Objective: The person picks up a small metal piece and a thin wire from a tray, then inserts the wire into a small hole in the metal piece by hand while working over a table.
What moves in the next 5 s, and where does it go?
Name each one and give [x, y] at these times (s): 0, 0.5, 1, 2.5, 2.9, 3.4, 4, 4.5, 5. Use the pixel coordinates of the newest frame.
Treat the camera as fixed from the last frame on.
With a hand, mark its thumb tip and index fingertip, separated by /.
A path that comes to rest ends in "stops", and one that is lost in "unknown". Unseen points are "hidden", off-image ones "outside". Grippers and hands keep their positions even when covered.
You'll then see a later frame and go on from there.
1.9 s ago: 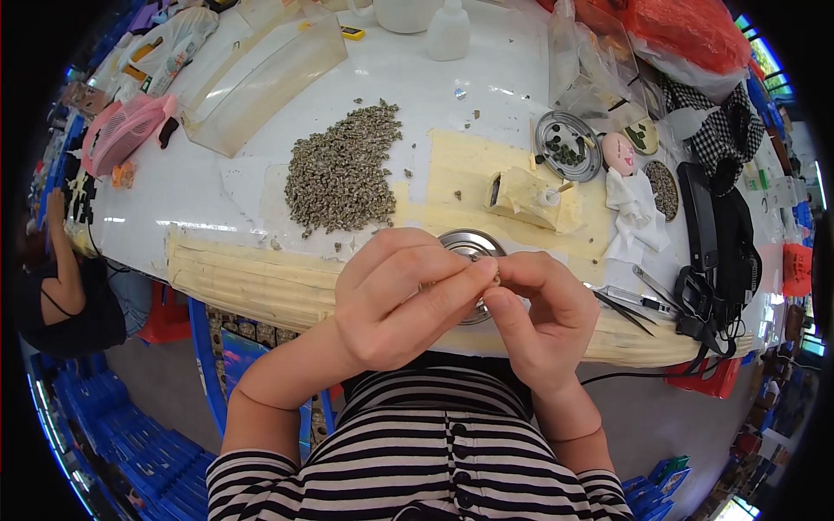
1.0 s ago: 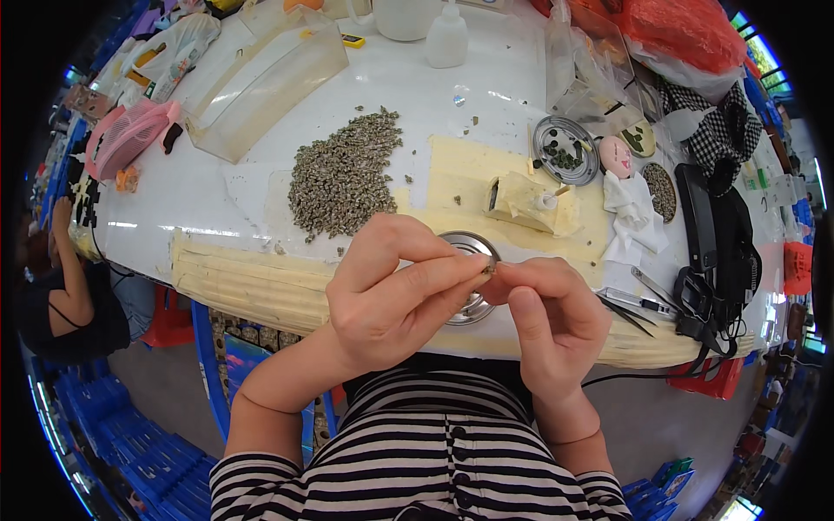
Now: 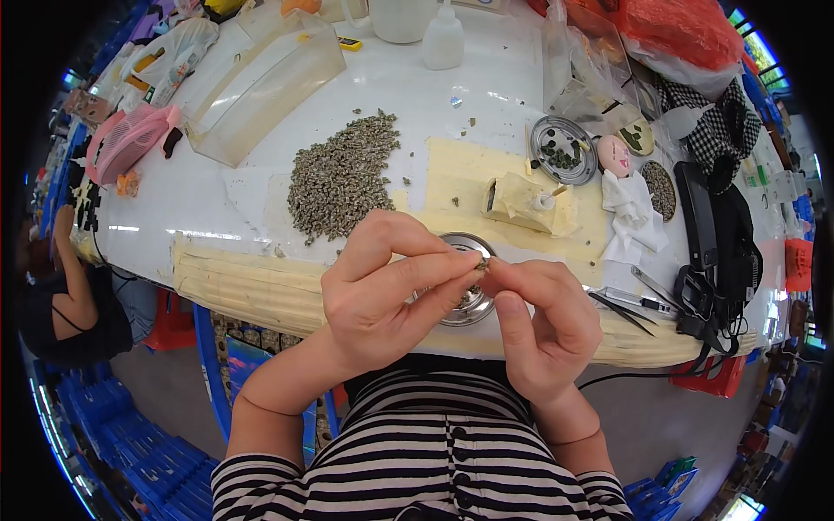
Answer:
small metal piece: [482, 266] [478, 263] [485, 274] [478, 282] [489, 282] [487, 280] [491, 282] [485, 267] [486, 270]
right hand: [490, 293]/[493, 261] [482, 295]/[485, 265] [503, 289]/[483, 264] [523, 281]/[478, 262] [505, 279]/[489, 279] [499, 277]/[487, 274] [506, 284]/[492, 277] [495, 292]/[496, 258] [496, 289]/[485, 262]

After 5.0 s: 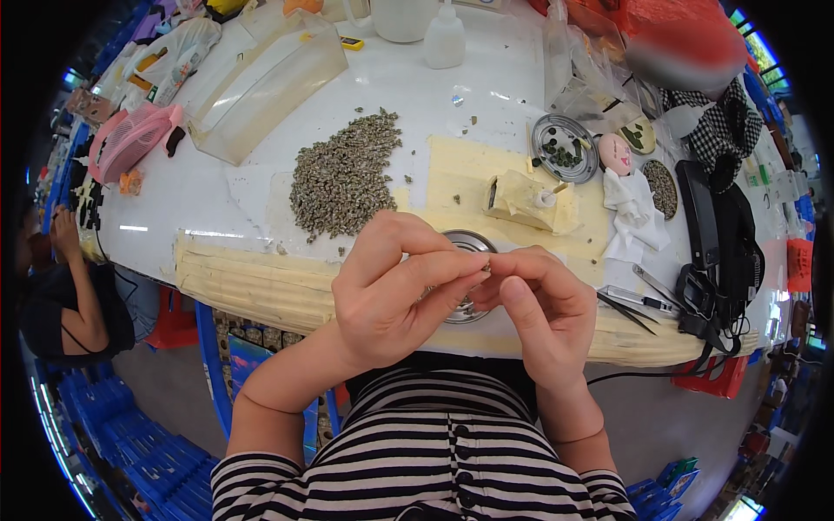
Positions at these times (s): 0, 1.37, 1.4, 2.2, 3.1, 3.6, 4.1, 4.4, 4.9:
right hand: [497, 287]/[485, 260] [503, 286]/[498, 263] [501, 286]/[495, 266] [495, 284]/[495, 269] [523, 273]/[505, 260] [515, 276]/[500, 266] [511, 278]/[498, 266] stops

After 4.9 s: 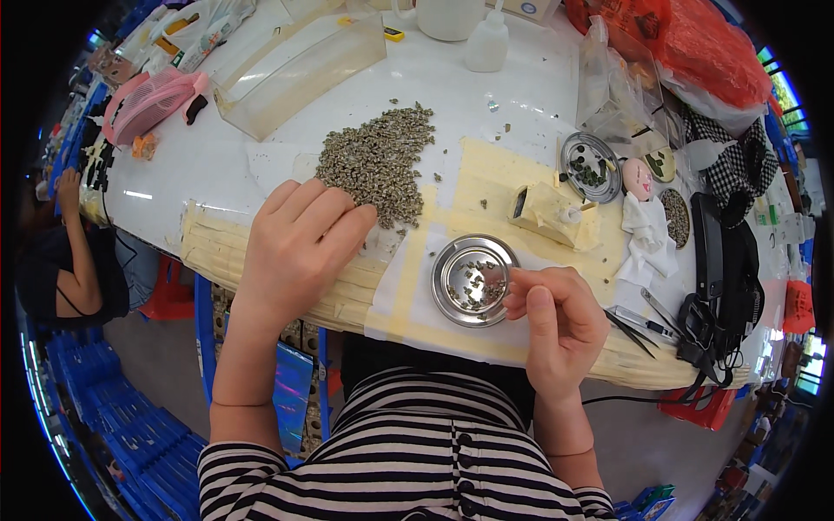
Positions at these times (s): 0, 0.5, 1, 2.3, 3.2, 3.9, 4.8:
left hand: [358, 225]/[364, 212] [471, 285]/[490, 270] [487, 282]/[497, 262] [490, 295]/[496, 276] [483, 281]/[487, 265] [487, 290]/[494, 276] unknown
right hand: [525, 288]/[516, 276] [495, 292]/[492, 273] [512, 276]/[525, 267] [511, 291]/[499, 283] [497, 291]/[500, 264] [508, 291]/[499, 277] [504, 290]/[498, 271]

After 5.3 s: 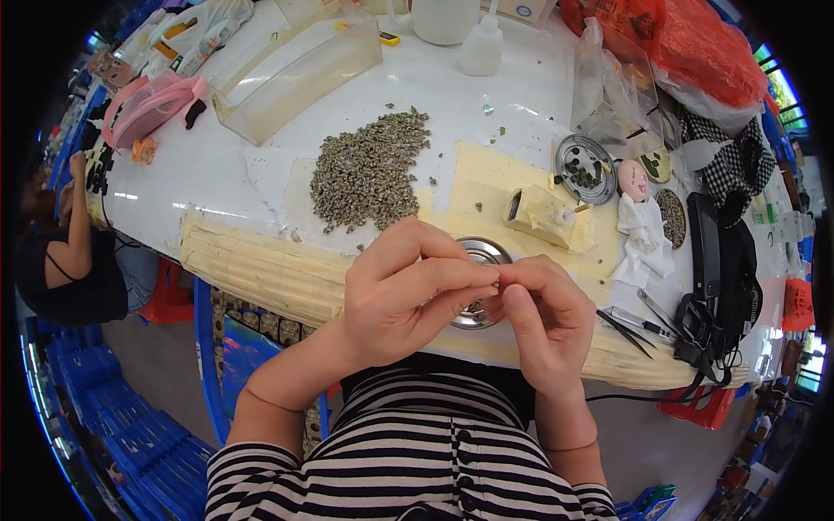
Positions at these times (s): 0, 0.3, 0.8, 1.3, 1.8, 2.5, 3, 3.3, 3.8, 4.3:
small metal piece: [496, 284] [497, 285] [502, 280] [502, 285] [500, 289] [503, 264] [505, 275] stops
thin wire needle with tan handle: [580, 208] [580, 208] [580, 208] [580, 208] [580, 208] [578, 212] [576, 269] [566, 271] [563, 271] [587, 261]
left hand: [480, 292]/[486, 273] [480, 292]/[486, 273] [484, 287]/[492, 267] [487, 291]/[499, 272] [482, 294]/[485, 280] [482, 270]/[485, 254] [488, 284]/[491, 265] stops
right hand: [500, 292]/[490, 274] [498, 291]/[490, 278] [500, 284]/[499, 278] [500, 286]/[490, 277] [501, 290]/[490, 284] [580, 220]/[593, 208] [573, 267]/[580, 255] [563, 269]/[571, 260] [558, 270]/[568, 259] [588, 255]/[593, 250]

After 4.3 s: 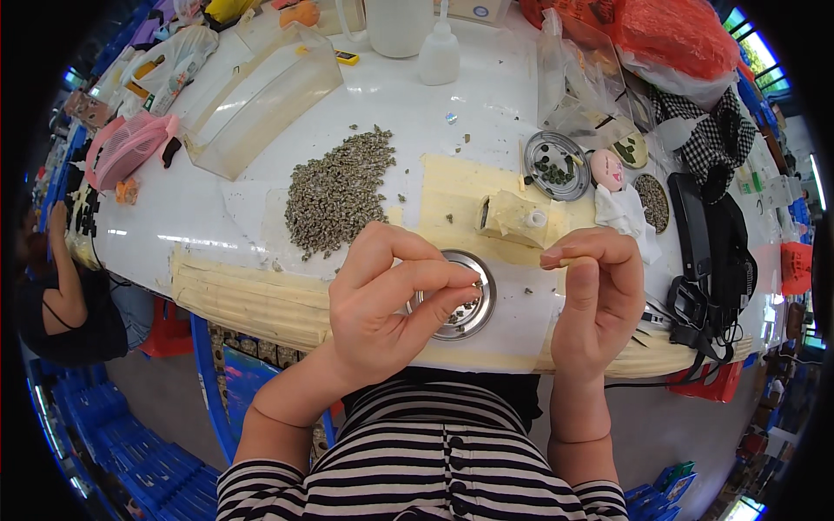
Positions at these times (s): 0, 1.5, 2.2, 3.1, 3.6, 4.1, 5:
small metal piece: [477, 284] [480, 305] [471, 288] [475, 287] [478, 310] [479, 312] [487, 304]
thin wire needle with tan handle: [559, 263] [552, 219] stops
left hand: [466, 293]/[465, 273] [468, 311]/[478, 289] [460, 294]/[467, 280] [460, 290]/[467, 276] [457, 310]/[478, 301] [465, 309]/[474, 296] [458, 309]/[476, 290]
right hand: [561, 256]/[566, 250] [467, 318]/[468, 297] [472, 302]/[479, 280] [477, 300]/[485, 278] [481, 316]/[469, 303] [483, 311]/[482, 297] [492, 310]/[474, 290]

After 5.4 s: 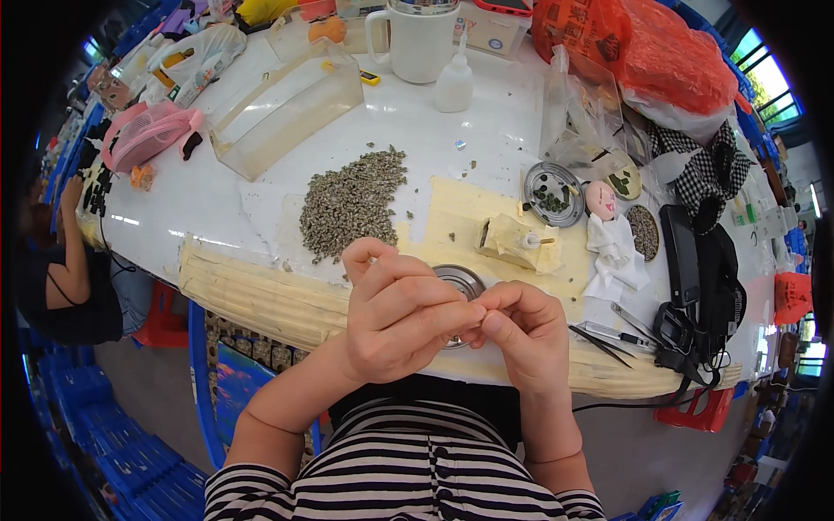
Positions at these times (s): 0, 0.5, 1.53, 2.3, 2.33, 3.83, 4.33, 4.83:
small metal piece: [483, 317] [477, 294] [489, 323] [487, 311] [486, 308] [477, 290] [489, 324] [479, 308]
left hand: [465, 318]/[476, 306] [459, 300]/[466, 289] [470, 320]/[479, 307] [467, 312]/[475, 299] [466, 309]/[474, 296] [461, 299]/[468, 286] [464, 320]/[479, 307] [458, 311]/[470, 293]
right hand: [483, 320]/[474, 307] [474, 306]/[484, 288] [484, 328]/[487, 313] [481, 326]/[488, 304] [481, 322]/[489, 301] [474, 314]/[481, 286] [483, 329]/[487, 311] [469, 325]/[478, 295]

